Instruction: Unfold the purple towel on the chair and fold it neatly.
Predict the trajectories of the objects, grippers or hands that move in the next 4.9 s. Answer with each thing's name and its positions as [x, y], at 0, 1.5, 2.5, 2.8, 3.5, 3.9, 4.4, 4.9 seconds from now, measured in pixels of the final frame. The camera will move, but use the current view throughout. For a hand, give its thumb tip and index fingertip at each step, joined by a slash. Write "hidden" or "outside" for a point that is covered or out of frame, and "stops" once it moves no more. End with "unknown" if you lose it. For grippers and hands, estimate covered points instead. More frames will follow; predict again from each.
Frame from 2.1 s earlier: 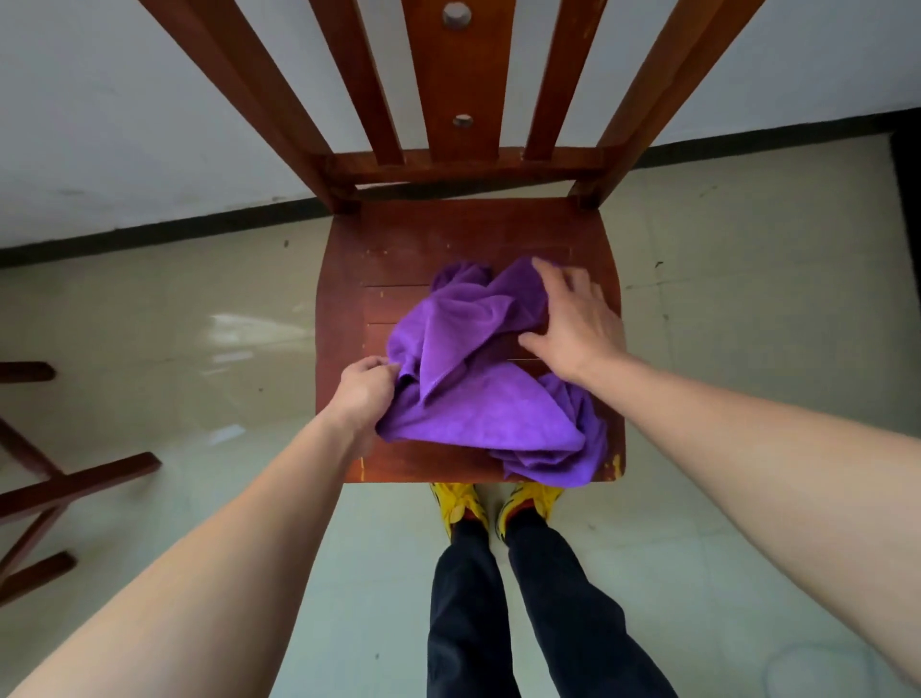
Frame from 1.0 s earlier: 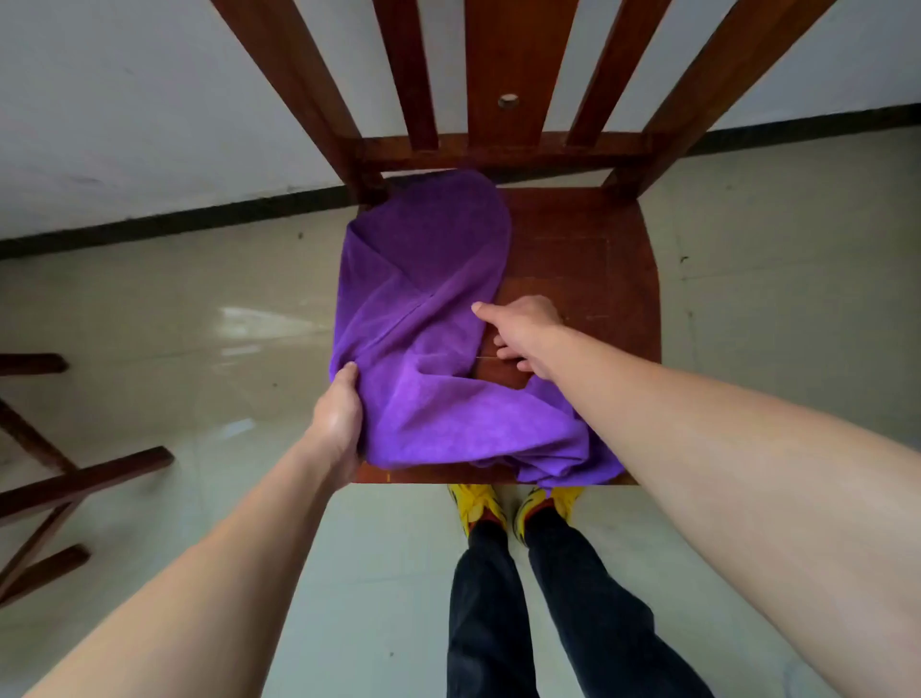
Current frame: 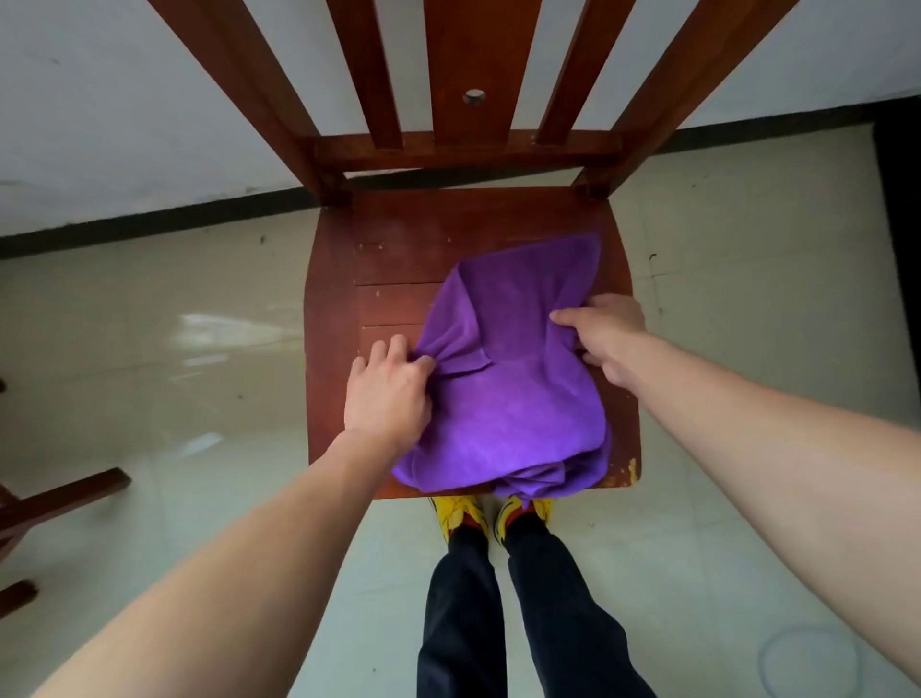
purple towel: [511, 381] [479, 364] [471, 329] [466, 327] [480, 356] [488, 365] [471, 351] [482, 354]
left hand: [422, 386]/[425, 363] [396, 420]/[386, 435] [346, 245]/[338, 247] [359, 288]/[335, 295] [384, 454]/[384, 473] [368, 444]/[365, 466] [359, 304]/[345, 318] [374, 431]/[353, 444]
right hand: [545, 312]/[564, 315] [532, 420]/[534, 407] [577, 219]/[584, 215] [586, 243]/[618, 248] [595, 402]/[600, 402] [609, 443]/[623, 446] [602, 280]/[599, 293] [572, 390]/[576, 386]

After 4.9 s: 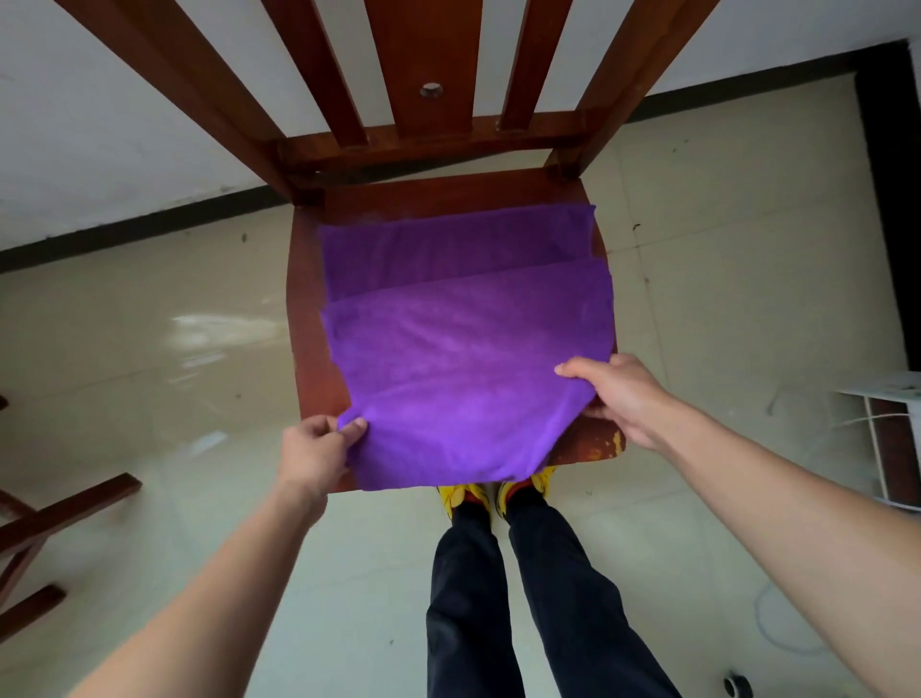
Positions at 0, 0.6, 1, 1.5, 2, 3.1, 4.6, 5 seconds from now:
purple towel: [463, 343] [448, 339] [453, 316] [443, 299] [429, 282] [425, 282] [494, 612] [488, 657]
left hand: [365, 423]/[345, 438] [389, 449]/[373, 456] [357, 367]/[341, 377] [381, 380]/[365, 387] [273, 325]/[281, 325] [304, 373]/[306, 378] outside outside
right hand: [553, 371]/[557, 366] [501, 411]/[530, 417] [522, 310]/[514, 304] [493, 306]/[499, 326] [508, 218]/[523, 225] [449, 255]/[448, 266] outside outside

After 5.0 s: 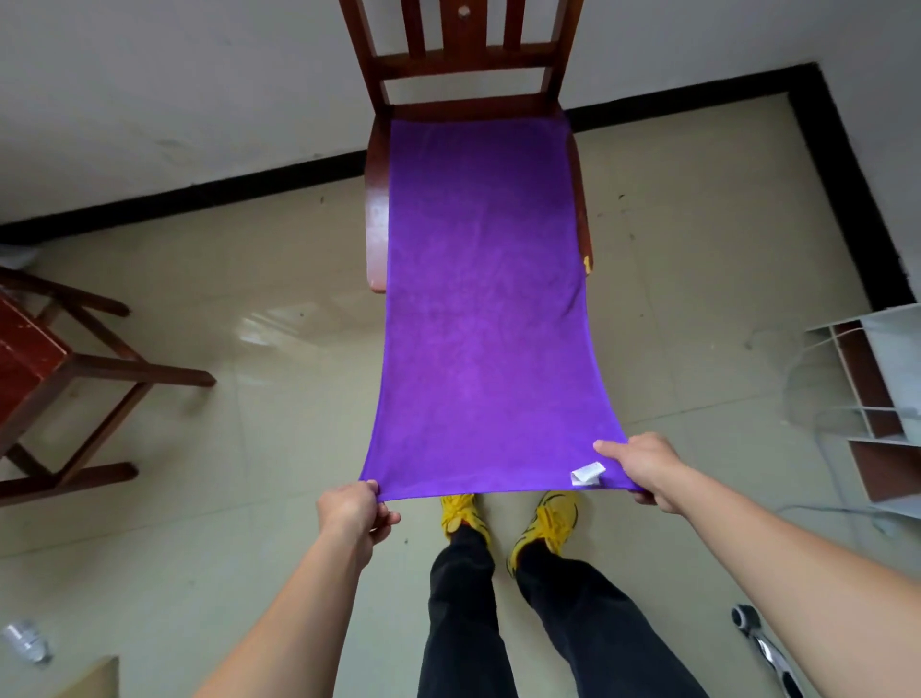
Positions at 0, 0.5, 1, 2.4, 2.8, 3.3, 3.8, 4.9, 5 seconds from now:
purple towel: [485, 317] [491, 305] [488, 353] [483, 273] [477, 257] [475, 190] [477, 197] [474, 164] [472, 149]
left hand: [370, 495]/[380, 489] [375, 488]/[384, 488] [374, 549]/[383, 548] [385, 282]/[380, 290] [379, 246]/[377, 257] [367, 107]/[375, 113] [396, 134]/[382, 123] [353, 129]/[330, 121] [342, 84]/[321, 77]
right hand: [596, 443]/[611, 461] [614, 433]/[629, 435] [621, 517]/[638, 522] [564, 237]/[569, 246] [557, 205]/[561, 219] [554, 71]/[566, 75] [557, 120]/[568, 108] [605, 97]/[611, 88] [614, 53]/[617, 45]

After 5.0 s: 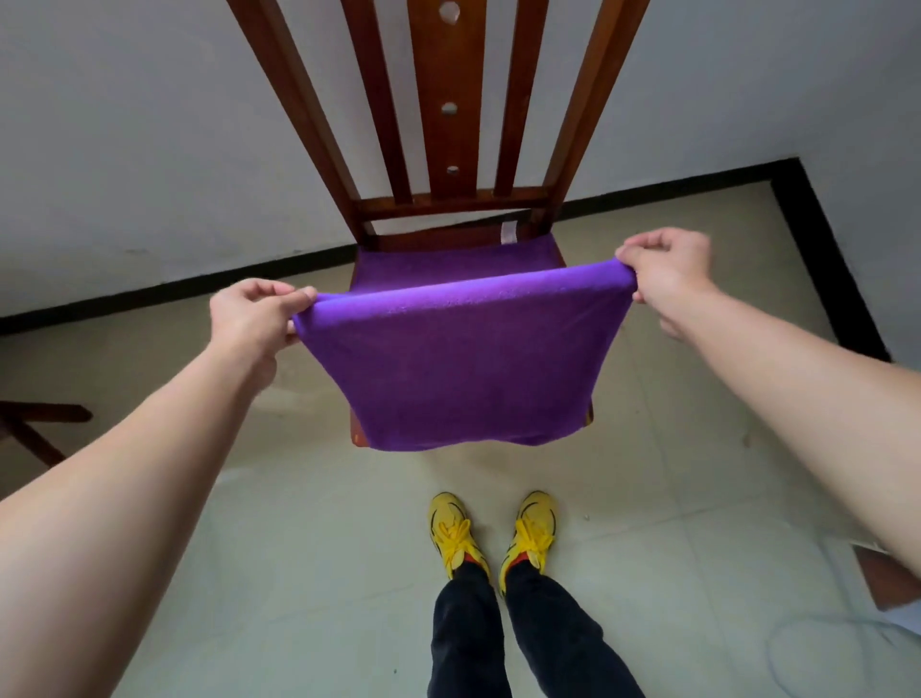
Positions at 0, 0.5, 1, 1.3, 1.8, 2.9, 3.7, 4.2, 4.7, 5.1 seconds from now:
purple towel: [465, 348] [451, 181] [472, 319] [473, 371] [470, 365] [472, 350] [471, 348] [465, 324] [469, 314] [472, 314]
left hand: [318, 292]/[294, 293] [222, 92]/[191, 90] [344, 371]/[327, 373] [367, 462]/[355, 465] [375, 360]/[372, 358] [364, 270]/[365, 264] [378, 400]/[367, 405] [348, 316]/[343, 312] [364, 285]/[360, 272] [414, 322]/[402, 289]
right hand: [617, 250]/[621, 250] [695, 46]/[688, 48] [634, 319]/[628, 321] [613, 414]/[607, 417] [563, 330]/[564, 330] [541, 257]/[549, 249] [573, 393]/[574, 385] [582, 290]/[587, 289] [562, 248]/[568, 238] [536, 305]/[552, 273]

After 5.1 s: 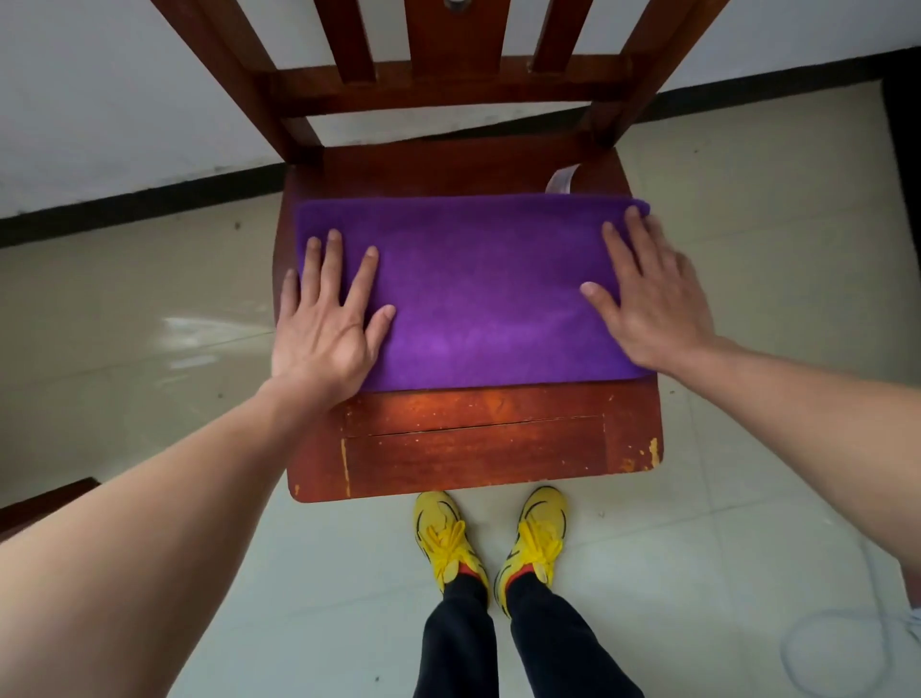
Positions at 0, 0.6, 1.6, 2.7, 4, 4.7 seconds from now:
purple towel: [482, 291] [475, 313] [404, 328] [408, 333] [427, 352] [438, 369]
left hand: [387, 306]/[366, 248] [394, 374]/[355, 323] [258, 384]/[247, 360] [395, 386]/[362, 318] [399, 288]/[380, 282] [384, 295]/[389, 273]
right hand: [588, 281]/[614, 224] [599, 319]/[645, 301] [376, 341]/[398, 289] [438, 342]/[442, 279] [438, 437]/[418, 367] [483, 411]/[504, 397]

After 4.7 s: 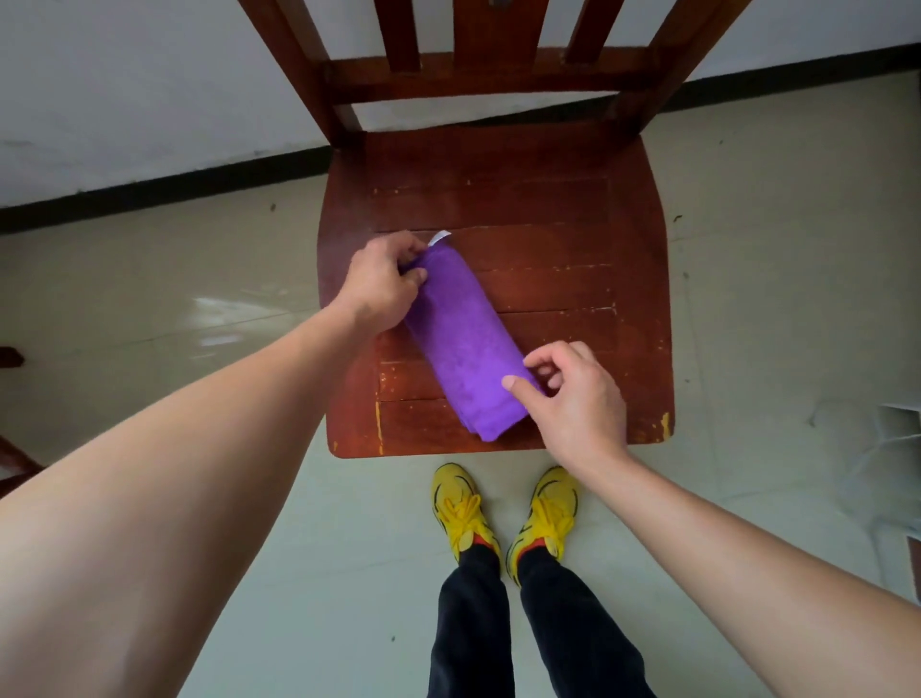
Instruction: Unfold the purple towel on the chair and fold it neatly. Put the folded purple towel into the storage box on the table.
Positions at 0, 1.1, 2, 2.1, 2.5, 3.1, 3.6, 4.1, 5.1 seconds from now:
purple towel: [466, 341] outside hidden hidden hidden hidden hidden hidden outside
left hand: [418, 270]/[423, 250] outside/[813, 687] unknown
right hand: [507, 379]/[527, 367] outside unknown

